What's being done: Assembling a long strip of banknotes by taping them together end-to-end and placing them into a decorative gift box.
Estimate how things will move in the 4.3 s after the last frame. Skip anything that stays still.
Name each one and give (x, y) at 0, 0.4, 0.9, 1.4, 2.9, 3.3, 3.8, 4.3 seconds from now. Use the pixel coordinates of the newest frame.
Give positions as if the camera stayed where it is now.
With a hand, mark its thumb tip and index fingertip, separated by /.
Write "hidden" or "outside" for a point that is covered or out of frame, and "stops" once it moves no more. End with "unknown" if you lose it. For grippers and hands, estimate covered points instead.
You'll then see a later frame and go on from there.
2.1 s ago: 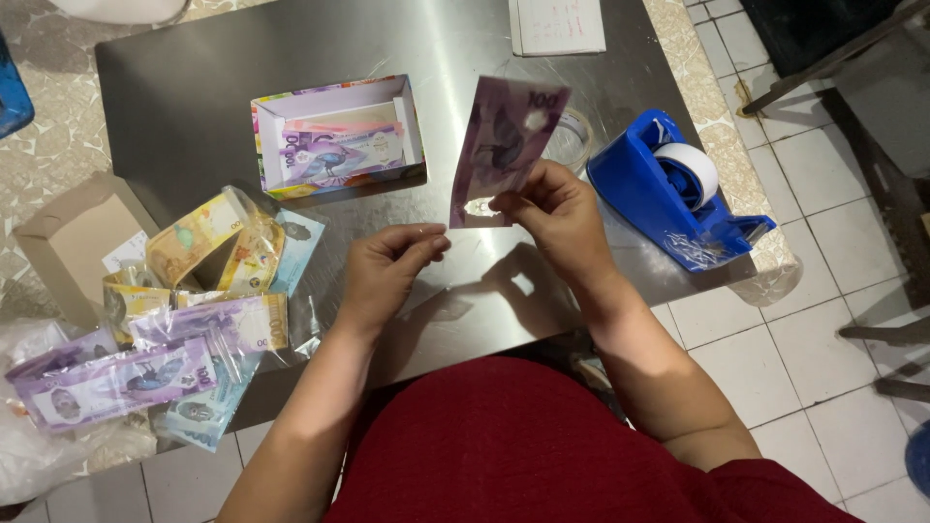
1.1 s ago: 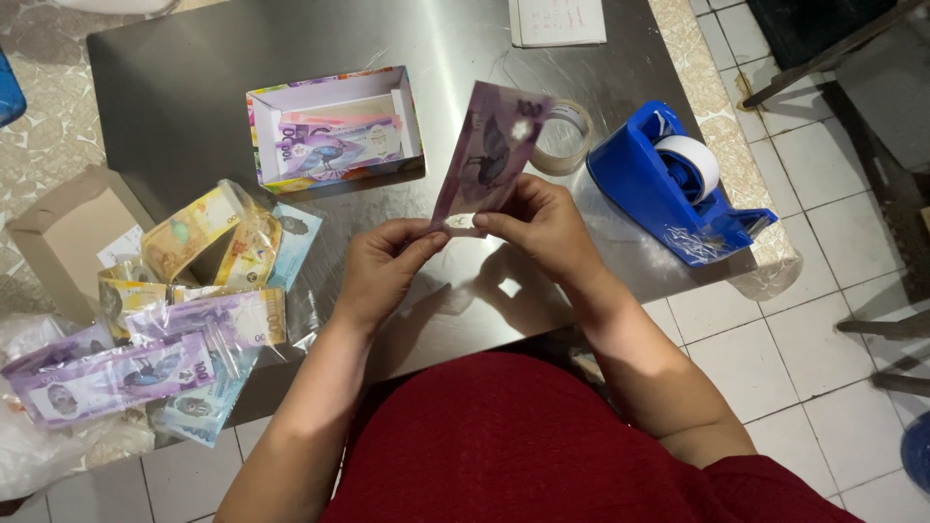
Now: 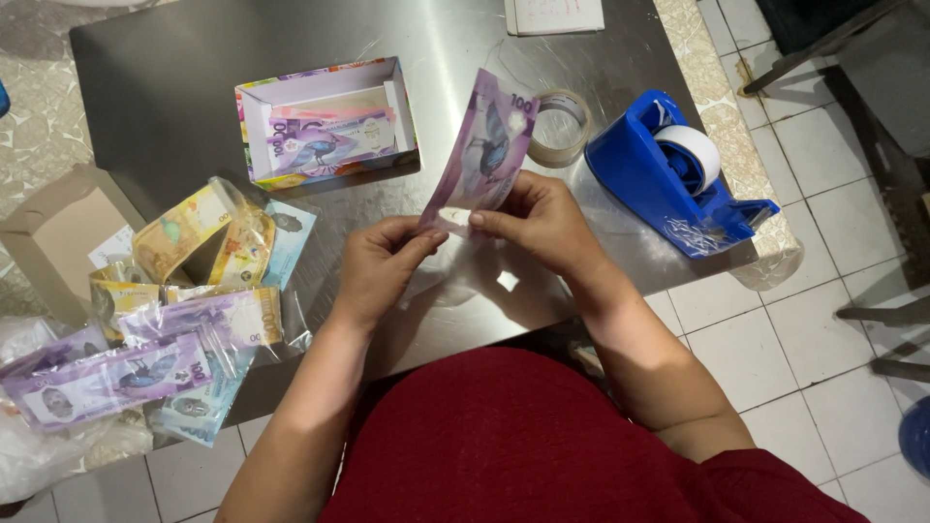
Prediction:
purple 100-peso banknote: (484, 154) (521, 144) (508, 147) (509, 145) (493, 167) (492, 169) (481, 176) (514, 211)
left hand: (444, 232)/(439, 218) (436, 226)/(433, 214) (442, 233)/(428, 210) (427, 235)/(417, 218) (418, 230)/(410, 219) (415, 229)/(412, 223) (423, 225)/(418, 215) (451, 230)/(449, 221)
right hand: (461, 221)/(470, 203) (479, 202)/(492, 183) (460, 207)/(477, 184) (452, 205)/(469, 185) (443, 227)/(449, 201) (448, 232)/(452, 205) (442, 237)/(448, 208) (562, 185)/(558, 169)

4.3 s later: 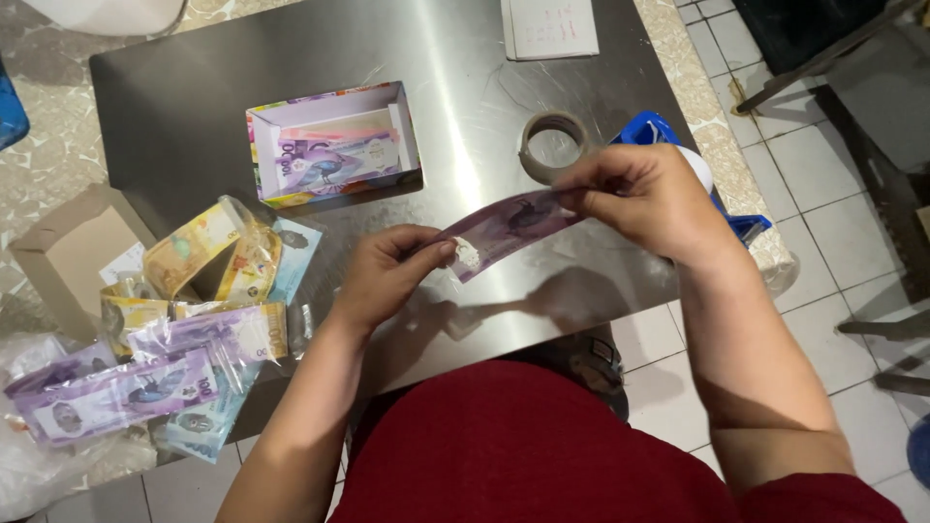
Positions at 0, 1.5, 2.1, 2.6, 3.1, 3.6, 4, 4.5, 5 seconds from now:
purple 100-peso banknote: (514, 227) (507, 286) (411, 298) (476, 289) (451, 299) (449, 307) (441, 313) (431, 300) (419, 310)
long strip of plastic-sleeved banknotes: (189, 328) (170, 344) (165, 355) (181, 347) (187, 342) stops
left hand: (453, 245)/(452, 237) (538, 253)/(526, 248) (540, 270)/(532, 244) (471, 278)/(476, 261) (464, 283)/(467, 270) (445, 302)/(444, 291) (457, 303)/(456, 294) (424, 295)/(422, 285) (428, 306)/(427, 298)
right hand: (560, 202)/(555, 187) (522, 264)/(515, 249) (503, 282)/(510, 276) (507, 271)/(512, 250) (511, 273)/(520, 264) (511, 288)/(510, 273) (498, 288)/(498, 284) (486, 286)/(487, 277) (473, 285)/(471, 278)

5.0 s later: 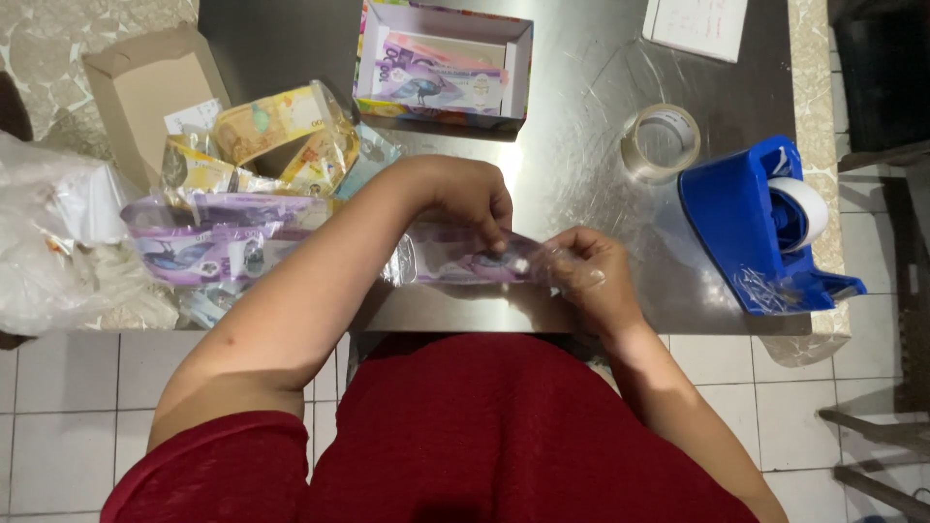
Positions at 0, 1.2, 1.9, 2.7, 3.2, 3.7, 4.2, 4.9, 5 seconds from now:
purple 100-peso banknote: (482, 261) (489, 245) (483, 243) (479, 225) (504, 205) (512, 223) (522, 223) (515, 234) (514, 235)
long strip of plastic-sleeved banknotes: (250, 211) (250, 204) (250, 199) (254, 203) (286, 218) (293, 212) (311, 205) (303, 204) (302, 205)
empty clear plastic sleeve: (616, 90) (616, 90) (616, 90) (616, 90) (616, 90) (616, 90) (616, 90) (614, 124) (613, 125)
left hand: (498, 260)/(497, 252) (465, 247)/(467, 236) (464, 245)/(469, 233) (430, 233)/(427, 232) (465, 233)/(463, 230) (546, 158)/(542, 151) (557, 165)/(569, 147) (541, 176)/(549, 159) (538, 177)/(548, 157)
right hand: (542, 255)/(541, 247) (549, 250)/(545, 235) (547, 261)/(542, 239) (599, 201)/(588, 187) (566, 166)/(565, 160) (564, 181)/(580, 170) (564, 191)/(576, 170) (575, 195)/(579, 177) (573, 197)/(576, 179)

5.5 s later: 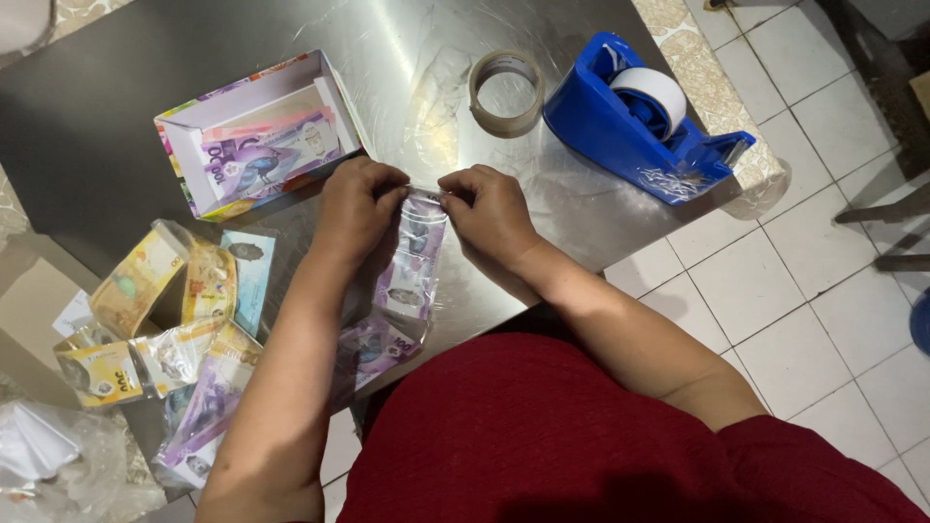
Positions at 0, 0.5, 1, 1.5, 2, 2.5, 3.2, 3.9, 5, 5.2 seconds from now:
left hand: (407, 191)/(407, 178) (409, 189)/(414, 179) (412, 187)/(412, 174) (417, 204)/(414, 192) (409, 218)/(416, 199) (412, 228)/(426, 193) (416, 221)/(431, 195) (418, 219)/(429, 196) (409, 220)/(416, 200) (406, 219)/(414, 202)
right hand: (446, 197)/(441, 183) (448, 192)/(441, 177) (443, 196)/(443, 189) (446, 193)/(446, 201) (448, 207)/(445, 203) (455, 214)/(445, 198) (695, 125)/(719, 136) (738, 166)/(747, 177) (439, 194)/(426, 164) (421, 187)/(418, 174)

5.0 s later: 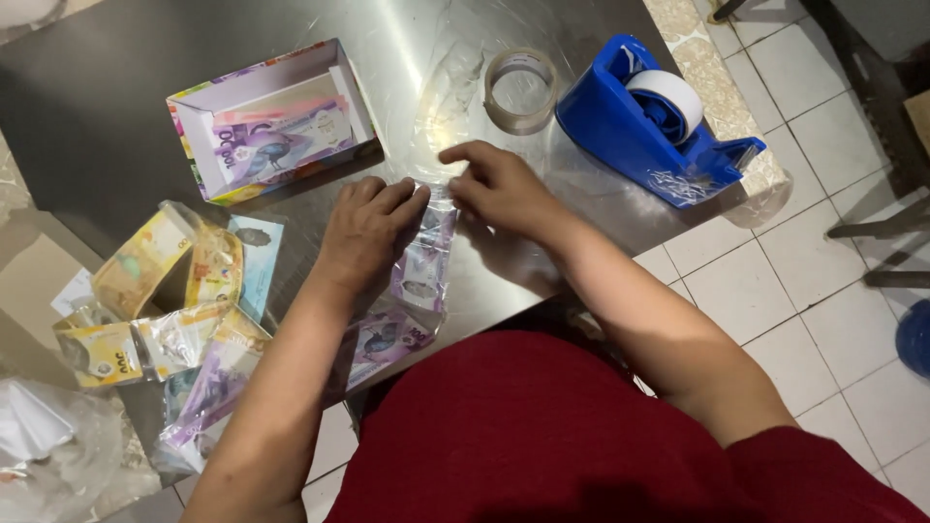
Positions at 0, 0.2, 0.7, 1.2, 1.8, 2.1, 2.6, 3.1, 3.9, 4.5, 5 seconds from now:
purple 100-peso banknote: (424, 253) (424, 252) (423, 249) (423, 253) (425, 251) (428, 251) (428, 234) (399, 235) (443, 224) (448, 224) (442, 231)
long strip of plastic-sleeved banknotes: (189, 337) (188, 337) (190, 332) (191, 331) (191, 334) (193, 335) (200, 342) (200, 344) (205, 337) (214, 334) (201, 337)
empty clear plastic sleeve: (448, 110) (448, 109) (449, 107) (448, 107) (449, 108) (451, 110) (459, 103) (452, 142) (455, 128) stops
left hand: (423, 213)/(431, 193) (421, 211)/(429, 194) (408, 204)/(407, 183) (416, 206)/(423, 182) (414, 204)/(420, 188) (405, 206)/(411, 190) (422, 268)/(404, 235) (389, 266)/(416, 242) (432, 261)/(444, 230) (437, 256)/(445, 209) (436, 251)/(445, 212)
right hand: (455, 188)/(442, 157) (435, 181)/(432, 168) (436, 185)/(437, 169) (434, 183)/(436, 172) (451, 185)/(466, 181) (468, 187)/(478, 189) (460, 184)/(428, 148) (461, 162)/(466, 172) (713, 124)/(727, 147) (762, 161)/(776, 173) (768, 172)/(770, 176)

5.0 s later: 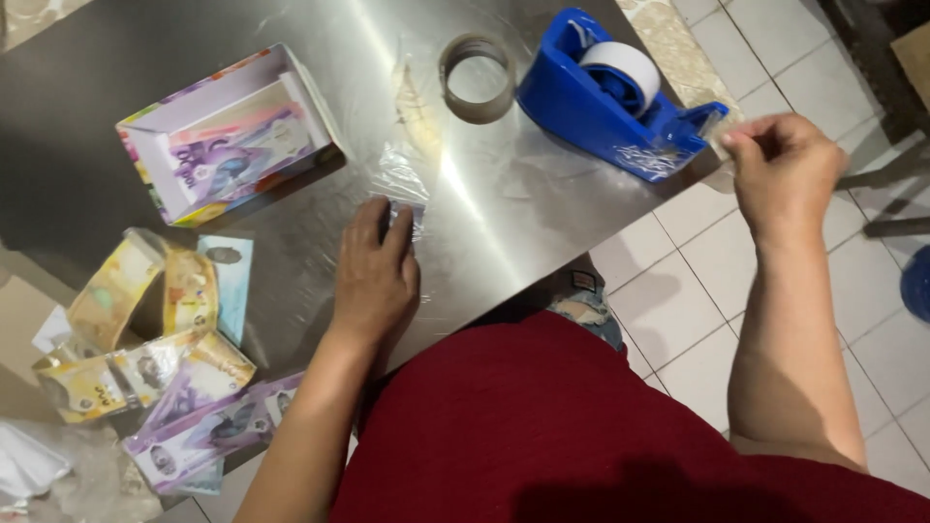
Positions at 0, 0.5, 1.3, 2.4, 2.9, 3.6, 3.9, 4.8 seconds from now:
purple 100-peso banknote: (407, 230) (402, 232) (394, 241) (397, 245) (401, 237) (408, 233) (402, 235) (285, 294)
empty clear plastic sleeve: (413, 128) (413, 128) (413, 128) (413, 128) (413, 128) (414, 116) (419, 134) (425, 231)
left hand: (403, 250)/(407, 210) (410, 245)/(400, 209) (411, 247)/(400, 213) (410, 245)/(397, 222) (411, 245)/(399, 213) (425, 251)/(399, 207) (420, 254)/(382, 188) (248, 312)/(245, 303)
right hand: (736, 133)/(738, 138) (511, 213)/(500, 173) (394, 185)/(391, 172) (389, 189)/(393, 176) (385, 189)/(412, 181) (420, 158)/(417, 147) (426, 160)/(421, 150) (470, 187)/(475, 187)

